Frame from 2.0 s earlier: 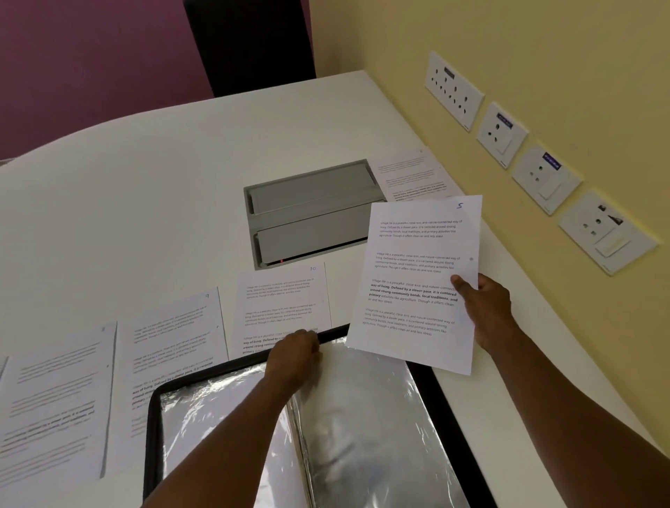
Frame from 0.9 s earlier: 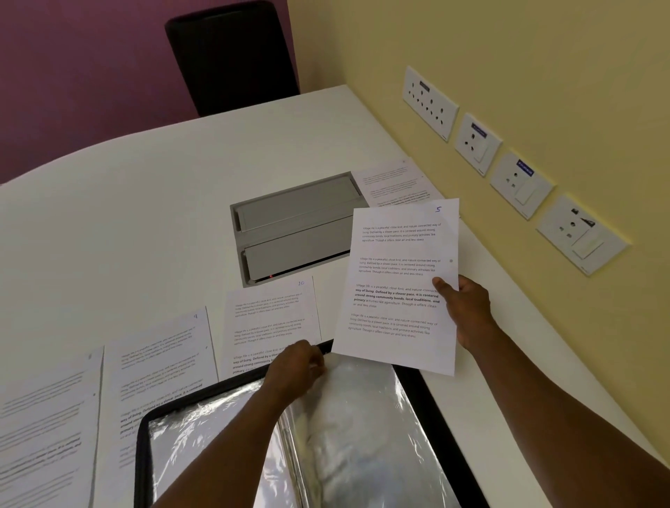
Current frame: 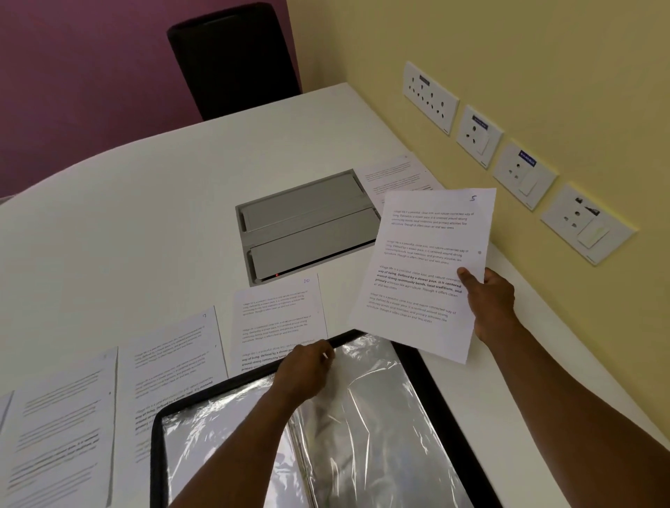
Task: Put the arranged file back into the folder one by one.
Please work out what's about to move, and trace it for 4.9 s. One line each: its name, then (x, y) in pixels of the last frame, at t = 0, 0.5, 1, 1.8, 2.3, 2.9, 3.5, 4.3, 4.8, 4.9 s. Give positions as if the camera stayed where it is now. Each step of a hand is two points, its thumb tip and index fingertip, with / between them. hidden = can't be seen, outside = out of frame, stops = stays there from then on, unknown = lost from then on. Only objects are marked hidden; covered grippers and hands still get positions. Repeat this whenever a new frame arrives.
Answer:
printed sheet numbered 5: (424, 270) (377, 224) (319, 258) (315, 288) (314, 293) (314, 313) (327, 326) (347, 377) (367, 423) (369, 428)
left hand: (328, 360)/(333, 357) (335, 362)/(335, 363) (340, 359)/(345, 355) (318, 359)/(322, 361) (307, 363)/(315, 359) (323, 361)/(326, 355) (354, 337)/(354, 345) (347, 348)/(348, 348) stops
right hand: (461, 269)/(460, 267) (397, 248)/(402, 240) (347, 272)/(347, 263) (347, 288)/(345, 281) (344, 292)/(339, 285) (342, 308)/(336, 303) (355, 320)/(350, 316) (346, 324)/(350, 319) (351, 336)/(353, 336) (357, 344)/(359, 343)

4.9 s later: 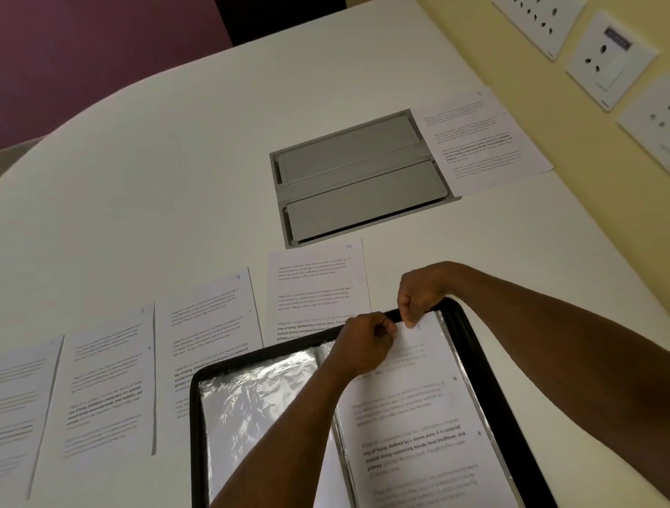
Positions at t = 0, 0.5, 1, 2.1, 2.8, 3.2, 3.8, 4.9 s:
printed sheet numbered 5: (419, 427) (417, 435) (425, 457) (281, 487) (266, 448) stops
clear plastic folder sleeve: (419, 421) (416, 430) (424, 445) (286, 480) (266, 448) stops
left hand: (390, 331)/(394, 330) (388, 327)/(392, 325) (388, 358)/(362, 322) (210, 499)/(214, 492) outside/(241, 458) (301, 480)/(285, 429) (432, 294)/(410, 270) (468, 154)/(454, 158)
right hand: (407, 327)/(409, 325) (405, 289)/(410, 296) (440, 395)/(454, 405) (309, 496)/(308, 448) outside/(292, 455) (323, 482)/(334, 421) (458, 274)/(470, 254) (500, 179)/(526, 161)

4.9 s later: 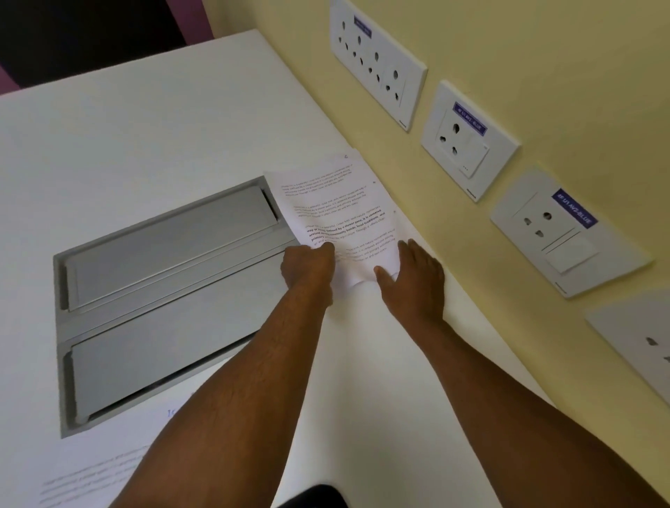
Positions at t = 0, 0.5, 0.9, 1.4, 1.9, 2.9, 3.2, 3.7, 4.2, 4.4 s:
printed sheet numbered 6: (340, 218) (330, 258) (279, 465) outside outside (336, 458) (251, 417) (115, 451) (163, 492) (167, 489)
left hand: (332, 243)/(318, 247) (307, 289)/(298, 267) outside/(218, 476) outside outside outside outside outside outside outside
right hand: (378, 269)/(404, 242) (384, 303)/(402, 291) (340, 467)/(341, 469) outside outside (396, 456)/(394, 454) (311, 436)/(314, 414) (195, 454)/(195, 436) (239, 466)/(243, 433) (241, 468)/(247, 430)

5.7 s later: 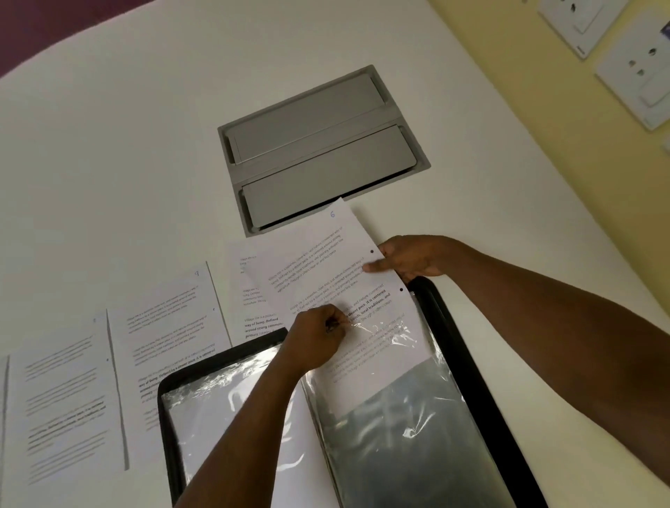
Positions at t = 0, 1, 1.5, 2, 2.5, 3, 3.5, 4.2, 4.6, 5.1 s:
printed sheet numbered 6: (337, 304) (385, 395) (403, 426) (403, 435) (344, 492) outside (265, 484) (229, 398) stops
clear plastic folder sleeve: (398, 408) (394, 411) (402, 420) (405, 431) (346, 483) outside (269, 483) (228, 395) stops
left hand: (344, 324)/(346, 324) (344, 322)/(348, 321) (341, 322)/(342, 324) (335, 335)/(337, 332) (323, 408)/(323, 371) (200, 507)/(209, 468) (177, 493)/(176, 485) outside outside outside
right hand: (366, 275)/(364, 272) (357, 293)/(356, 287) (369, 286)/(376, 291) (413, 365)/(436, 367) (329, 392)/(312, 389) (178, 474)/(183, 495) (212, 507)/(214, 466) outside outside outside

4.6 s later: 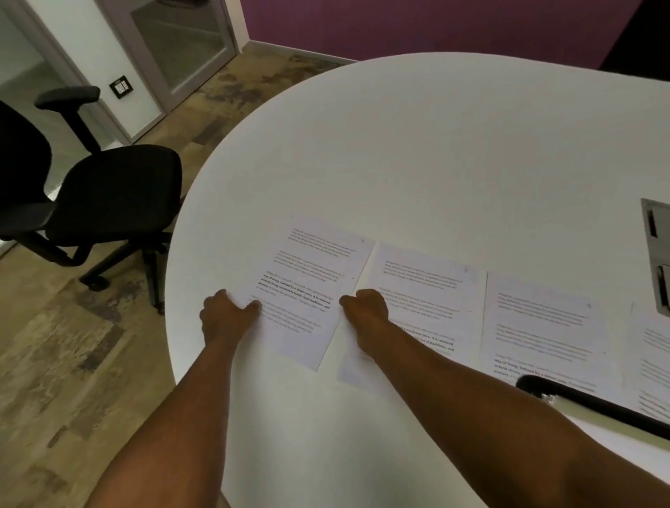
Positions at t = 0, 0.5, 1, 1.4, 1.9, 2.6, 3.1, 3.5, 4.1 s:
printed sheet numbered 7: (306, 289) (296, 271) (329, 259) (463, 309) outside outside outside outside outside
left hand: (258, 302)/(222, 292) (242, 298)/(245, 290) (276, 309)/(279, 297) (410, 380)/(410, 359) outside outside outside outside outside
right hand: (345, 303)/(351, 298) (335, 297)/(343, 297) (396, 289)/(389, 287) (555, 360)/(548, 357) outside outside outside outside outside

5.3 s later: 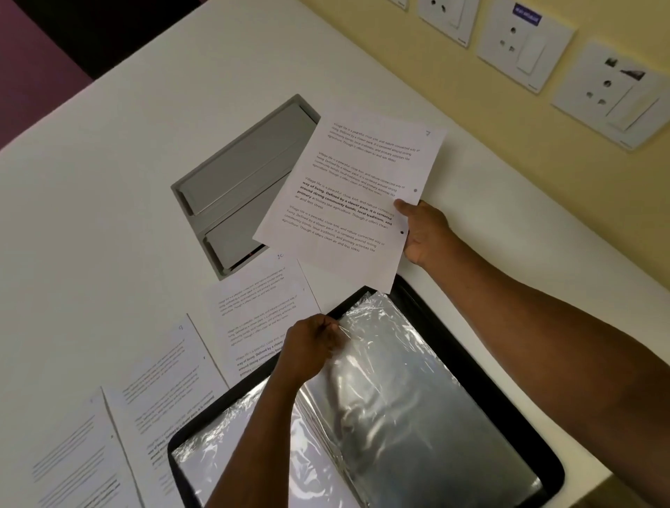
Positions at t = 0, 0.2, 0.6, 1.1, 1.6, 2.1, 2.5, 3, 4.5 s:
printed sheet numbered 7: (353, 195) (352, 192) (324, 188) (284, 264) (288, 270) (299, 294) (316, 311) (336, 338) (395, 415)
left hand: (330, 326)/(338, 332) (332, 320)/(338, 329) (344, 339)/(353, 335) (335, 338)/(338, 327) (318, 352)/(322, 347) (315, 349)/(319, 347) (346, 327)/(345, 337) (343, 320)/(346, 325) (340, 321)/(342, 324)
right hand: (392, 205)/(391, 198) (390, 203)/(389, 195) (362, 207)/(361, 193) (327, 247)/(323, 236) (317, 249)/(313, 237) (323, 271)/(316, 262) (336, 282)/(328, 274) (333, 295)/(336, 289) (333, 285)/(337, 285)

